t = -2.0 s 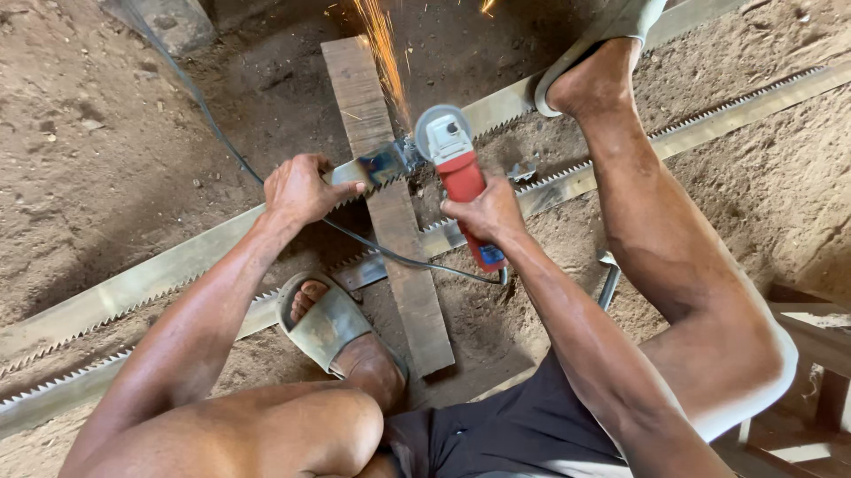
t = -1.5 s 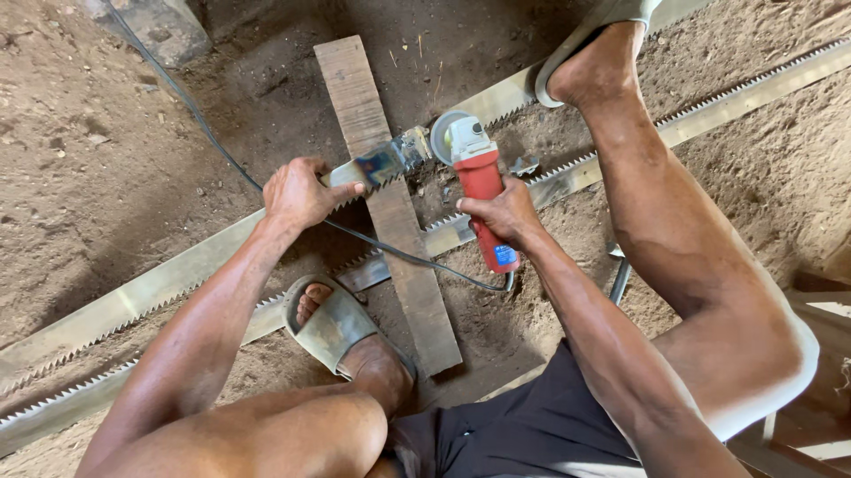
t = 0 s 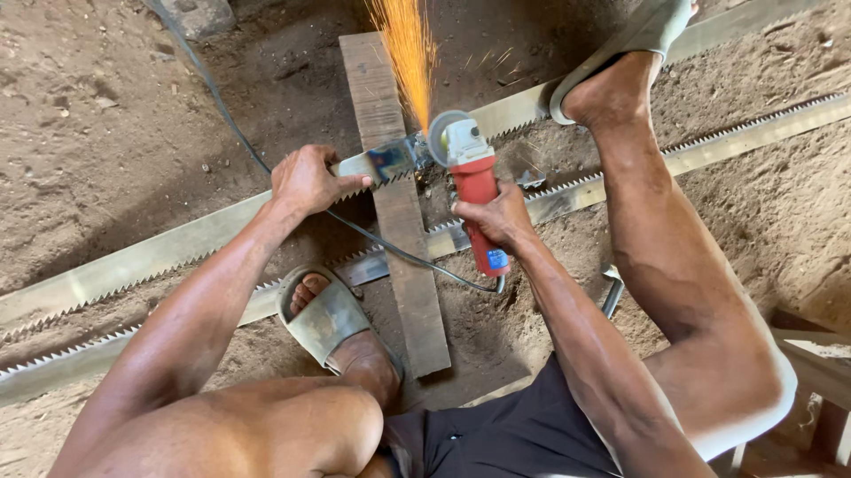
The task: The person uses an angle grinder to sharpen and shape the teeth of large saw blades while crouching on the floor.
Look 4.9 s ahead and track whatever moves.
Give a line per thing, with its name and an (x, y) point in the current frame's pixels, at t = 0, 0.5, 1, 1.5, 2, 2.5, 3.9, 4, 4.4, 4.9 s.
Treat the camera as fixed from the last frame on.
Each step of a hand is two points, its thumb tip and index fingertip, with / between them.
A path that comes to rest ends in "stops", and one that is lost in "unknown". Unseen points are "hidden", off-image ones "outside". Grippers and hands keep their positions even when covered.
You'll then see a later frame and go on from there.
red angle grinder: (476, 187) (477, 189) (480, 183) (475, 180) (478, 177) (476, 176) (506, 238) (511, 238) (501, 231) (503, 214)
long saw blade with blue weld mark: (400, 158) (398, 159) (397, 161) (398, 162) (398, 162) (402, 162) (399, 149) (387, 150) (366, 167) (365, 181)
left hand: (370, 187)/(337, 181) (371, 187)/(337, 177) (370, 188)/(335, 182) (371, 188)/(337, 176) (373, 188)/(341, 177) (374, 189)/(339, 178) (367, 173)/(327, 175) (347, 172)/(311, 181) (330, 193)/(296, 197) (346, 203)/(323, 196)
right hand: (457, 209)/(465, 200) (460, 211)/(469, 200) (462, 209)/(473, 199) (457, 203)/(469, 193) (458, 204)/(470, 194) (455, 203)/(467, 190) (477, 253)/(484, 242) (481, 254)/(486, 247) (472, 251)/(478, 247) (474, 238)/(496, 217)

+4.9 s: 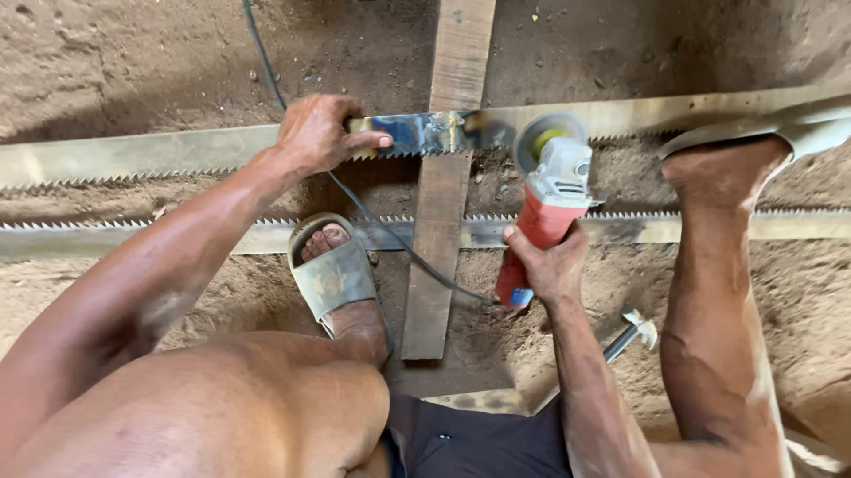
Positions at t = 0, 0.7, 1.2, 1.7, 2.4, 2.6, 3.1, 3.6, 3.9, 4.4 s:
red angle grinder: (547, 216) (543, 150) (848, 191) (599, 148) (535, 135) (526, 129) (519, 146) (514, 112) stops
black power cord: (346, 190) (354, 206) (529, 70) (549, 17) stops
left hand: (386, 148)/(363, 132) (365, 217)/(352, 204) (534, 88)/(560, 28) (373, 157)/(349, 119) (368, 155)/(354, 123) (370, 161)/(361, 119) (365, 167)/(358, 135) (364, 173)/(351, 143) (365, 170)/(357, 133) (364, 167)/(353, 128)
right hand: (509, 231)/(536, 216) (520, 181)/(539, 151) (770, 184)/(815, 160) (587, 189)/(597, 138) (529, 173)/(528, 129) (526, 167)/(523, 120) (528, 177)/(518, 139) (525, 147)/(521, 108) (529, 148)/(520, 107) (528, 154)/(512, 107)

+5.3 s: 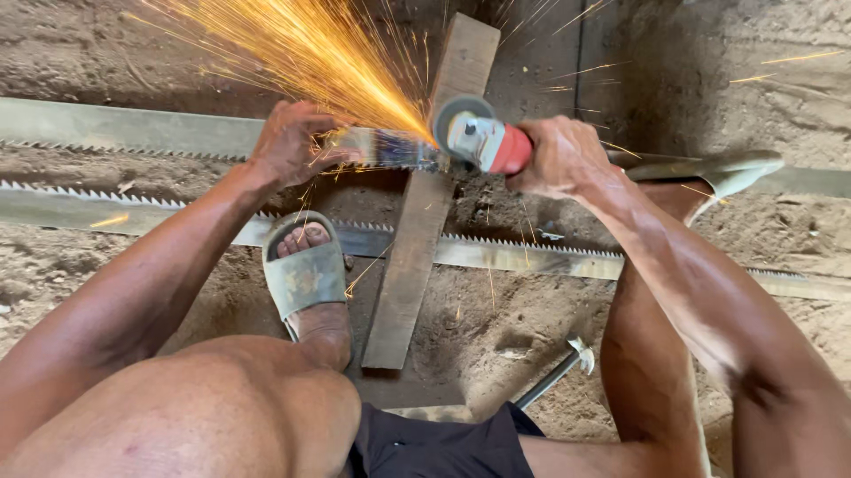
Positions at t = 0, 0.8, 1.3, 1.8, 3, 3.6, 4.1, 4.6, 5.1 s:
red angle grinder: (508, 149) (502, 160) (501, 163) (499, 164) (502, 146) (502, 156) (501, 158) (503, 149) (503, 159)
left hand: (349, 168)/(337, 137) (352, 163)/(345, 129) (354, 161)/(348, 123) (350, 160)/(343, 125) (352, 162)/(338, 138) (352, 161)/(352, 123) (353, 158)/(340, 127) stops

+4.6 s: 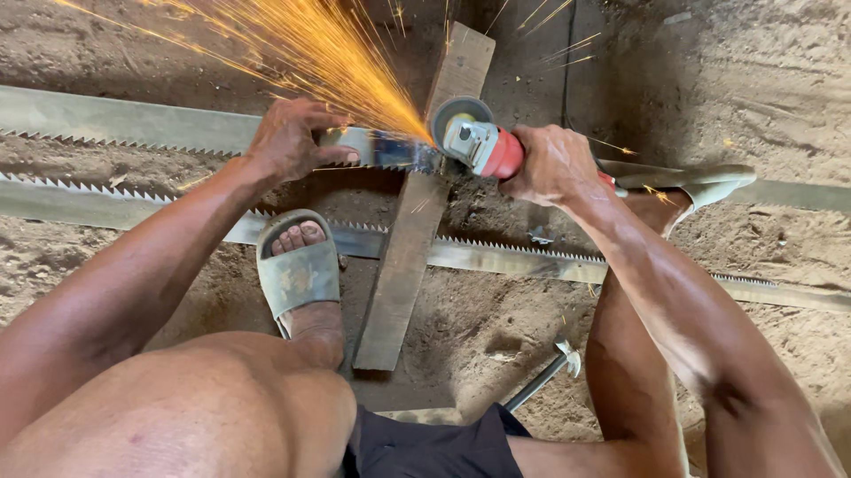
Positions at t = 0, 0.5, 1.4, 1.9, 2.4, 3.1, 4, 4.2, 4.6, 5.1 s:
left hand: (352, 161)/(344, 123) (350, 156)/(342, 120) (351, 157)/(342, 119) (352, 160)/(347, 120) (353, 160)/(346, 118) (348, 162)/(343, 118) (346, 153)/(331, 116) (341, 155)/(326, 122) (341, 150)/(319, 119) (340, 155)/(327, 116)

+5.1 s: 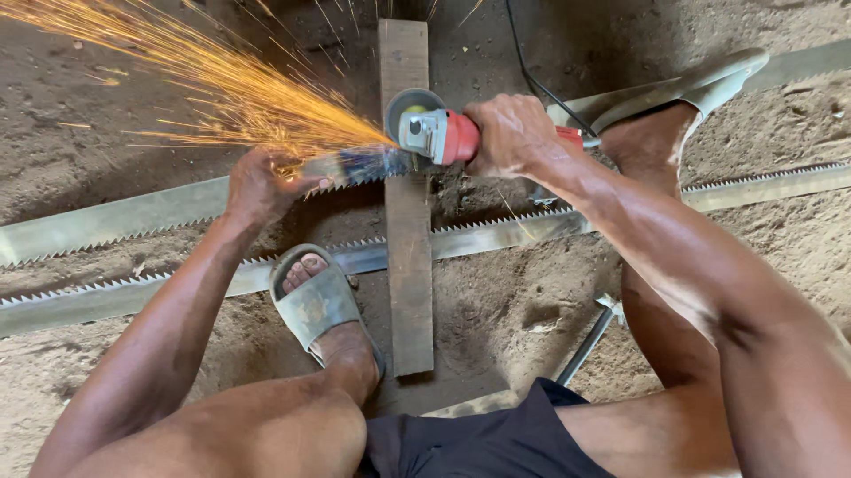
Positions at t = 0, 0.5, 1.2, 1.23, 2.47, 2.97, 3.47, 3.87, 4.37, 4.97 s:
red angle grinder: (459, 138) (457, 138) (455, 134) (456, 139) (639, 247) (582, 243) (511, 242) (510, 237) (509, 228) (490, 220)
long saw blade with blue weld mark: (376, 163) (373, 161) (372, 157) (372, 158) (398, 154) (398, 154) (398, 154) (394, 162) (403, 163) (412, 166)
black power cord: (519, 56) (519, 56) (519, 56) (519, 56) (490, 105) (177, 126) (235, 199) (328, 228) stops
left hand: (325, 188)/(306, 157) (322, 182)/(298, 153) (320, 187)/(303, 152) (320, 186)/(303, 151) (516, 59)/(502, 75) (120, 14)/(143, 43) (182, 135)/(211, 76) (360, 185)/(337, 181) (382, 181)/(363, 186) (391, 183)/(363, 184)
right hand: (479, 159)/(475, 133) (476, 166)/(474, 134) (476, 162)/(471, 130) (476, 165)/(468, 133) (607, 258)/(612, 227) (551, 247)/(557, 232) (485, 245)/(490, 234) (478, 245)/(491, 234) (479, 231)/(499, 223) (462, 228)/(489, 209)

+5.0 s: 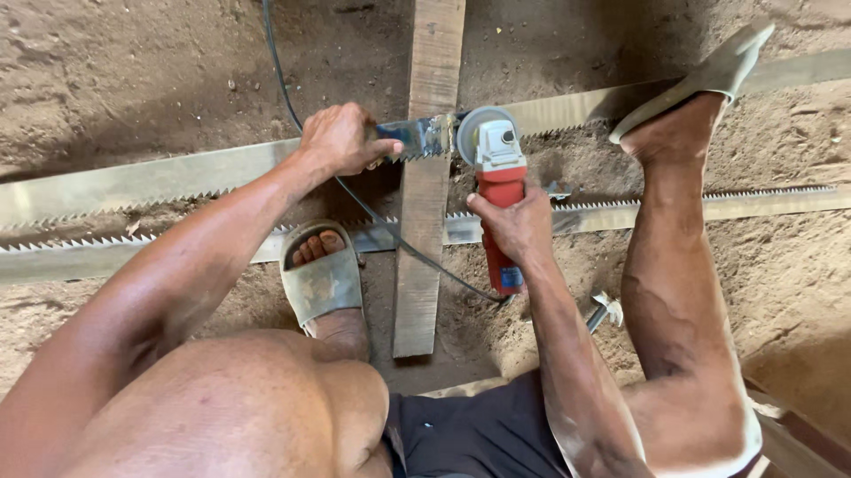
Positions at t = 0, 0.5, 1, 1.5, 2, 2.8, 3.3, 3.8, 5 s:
red angle grinder: (501, 193) (491, 184) (481, 180) (478, 179) (490, 180) (488, 186) (479, 190) (482, 187) (483, 179)
right hand: (474, 198)/(499, 182) (465, 198)/(492, 176) (463, 197)/(487, 178) (462, 196)/(483, 175) (468, 195)/(488, 175) (464, 196)/(480, 186) (458, 201)/(474, 190) (458, 198)/(475, 192) (459, 190)/(476, 183)

